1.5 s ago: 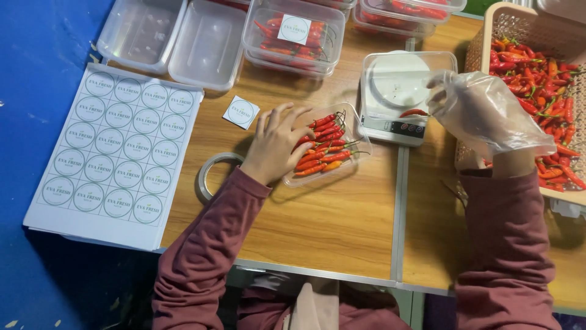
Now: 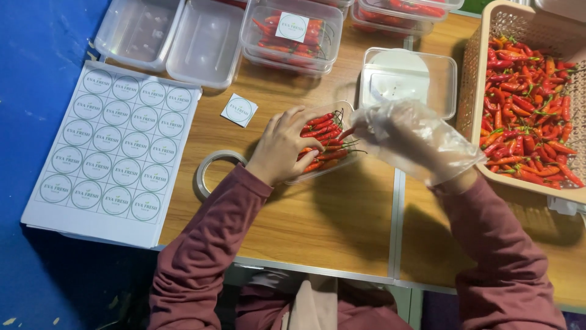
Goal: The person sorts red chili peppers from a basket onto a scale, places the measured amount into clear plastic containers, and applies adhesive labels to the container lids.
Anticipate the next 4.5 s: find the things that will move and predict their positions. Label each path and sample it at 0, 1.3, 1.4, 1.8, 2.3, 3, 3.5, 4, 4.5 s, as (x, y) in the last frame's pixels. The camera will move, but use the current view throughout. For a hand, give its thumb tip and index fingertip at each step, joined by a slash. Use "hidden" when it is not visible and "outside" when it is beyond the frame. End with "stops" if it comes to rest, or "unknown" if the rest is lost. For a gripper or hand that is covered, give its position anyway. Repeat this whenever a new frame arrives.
clear plastic container of chilies: (320, 145) (315, 146) (315, 148) (322, 165) stops
clear plastic lid: (206, 42) (206, 42) (206, 42) (206, 42) (206, 42) (214, 42) (184, 31) (353, 136) (350, 167)
left hand: (316, 153)/(317, 148) (307, 158)/(302, 151) (308, 147)/(303, 142) (190, 97)/(198, 111) (188, 73)/(163, 58) (236, 69)/(177, 37) (218, 75)/(150, 23) (331, 184)/(288, 139) (356, 263)/(352, 226)
right hand: (394, 109)/(377, 104) (367, 126)/(343, 130) (350, 136)/(360, 113) (415, 152)/(400, 132) (367, 196)/(356, 185) (382, 212)/(378, 207) (388, 222)/(383, 218) (397, 191)/(407, 150) (374, 130)/(359, 111)

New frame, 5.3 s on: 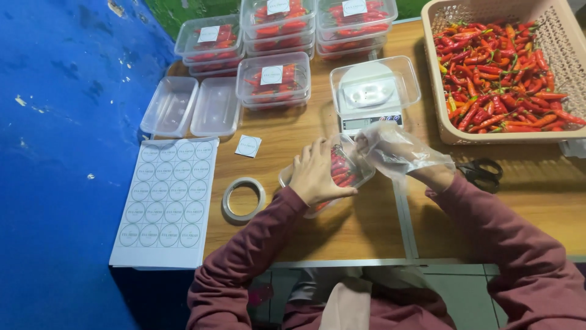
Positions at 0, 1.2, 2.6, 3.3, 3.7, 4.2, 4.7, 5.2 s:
clear plastic container of chilies: (329, 175) (317, 179) (345, 181) (350, 173) (347, 189) (344, 185) stops
clear plastic lid: (328, 171) (315, 174) (344, 179) (349, 168) (346, 187) (344, 182) stops
left hand: (355, 195)/(332, 136) (353, 199)/(316, 146) (296, 154)/(311, 175) (317, 170)/(319, 169) (315, 155)/(318, 161) (369, 198)/(337, 157) (273, 148)/(251, 135) (257, 148)/(234, 133)
right hand: (344, 156)/(346, 146) (342, 163)/(354, 173) (356, 148)/(367, 151) (374, 148)/(380, 146) (367, 150)/(375, 151) (366, 150)/(374, 156) (377, 147)/(386, 159) (384, 145)/(395, 165)

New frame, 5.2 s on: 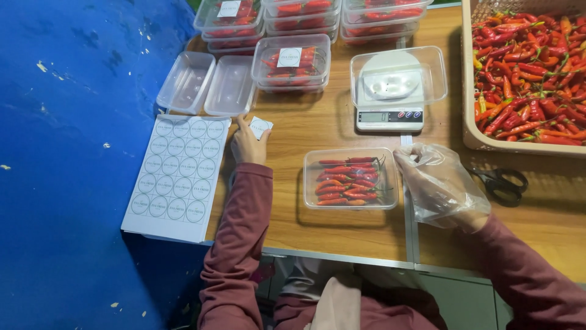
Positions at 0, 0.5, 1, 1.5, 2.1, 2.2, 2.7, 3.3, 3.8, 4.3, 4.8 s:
square white paper label: (260, 127) (262, 128) (346, 179) (347, 182) (344, 188) stops
roll of clear tape: (248, 184) (248, 184) (248, 184) (248, 184) (271, 187) (302, 199) (333, 207) (329, 209) (333, 209) (339, 214) (335, 215)
left hand: (268, 133)/(246, 116) (266, 132)/(259, 126) (347, 185)/(343, 167) (357, 188)/(342, 170) (281, 193)/(276, 188) (303, 217)/(302, 207) (317, 214)/(322, 189) (328, 205)/(330, 198) (325, 204)/(320, 209) (320, 198)/(327, 193) (314, 179)/(319, 184)
right hand: (398, 145)/(407, 168) (395, 150)/(405, 167) (355, 182)/(358, 165) (355, 179)/(356, 166) (349, 188)/(344, 173) (337, 203)/(329, 182) (340, 196)/(335, 186) (339, 195)/(337, 199) (343, 196)/(322, 182) (341, 192)/(342, 200) (355, 202)/(345, 186)

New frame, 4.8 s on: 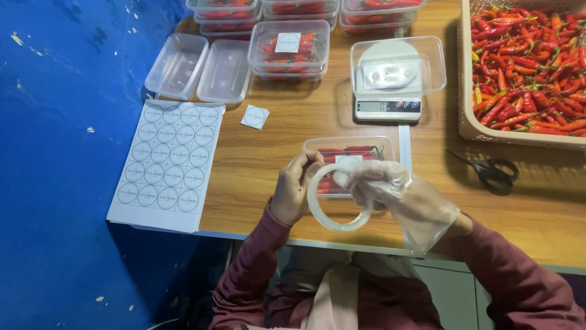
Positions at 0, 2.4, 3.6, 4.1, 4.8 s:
roll of clear tape: (340, 197) (384, 167) (383, 154) (382, 140) (383, 138)
black scissors: (488, 171) hidden hidden hidden (472, 184)
left hand: (317, 161)/(322, 167) (322, 165)/(320, 171) (343, 186)/(360, 161) (369, 153)/(374, 143) (360, 154)/(368, 149)
right hand: (360, 184)/(349, 168) (385, 176)/(368, 163) (383, 160)/(374, 127) (387, 152)/(388, 109) (480, 190)/(483, 175)

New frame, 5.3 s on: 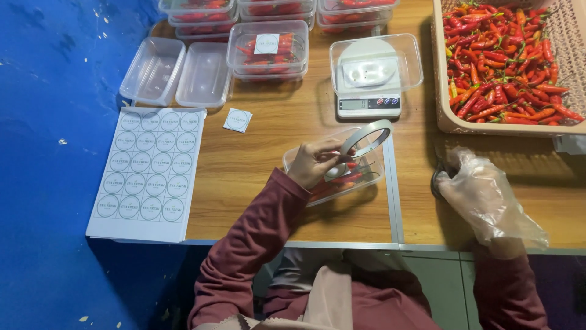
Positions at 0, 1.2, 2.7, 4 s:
clear plastic container of chilies: (333, 170) (333, 170) (334, 167) (271, 33)
clear plastic lid: (333, 167) (333, 167) (334, 164) (271, 26)
square white paper label: (336, 168) (336, 168) (337, 163) (272, 24)
roll of clear tape: (366, 139) (364, 135) (253, 161) (253, 161)
black scissors: (443, 176) (368, 175) (440, 174) (440, 174)
left hand: (348, 162)/(353, 150) (349, 158)/(350, 151) (309, 176)/(292, 191) (230, 38)/(231, 40)
right hand: (443, 178)/(452, 166) (375, 184)/(376, 174) (348, 149)/(351, 143) (310, 22)/(307, 13)

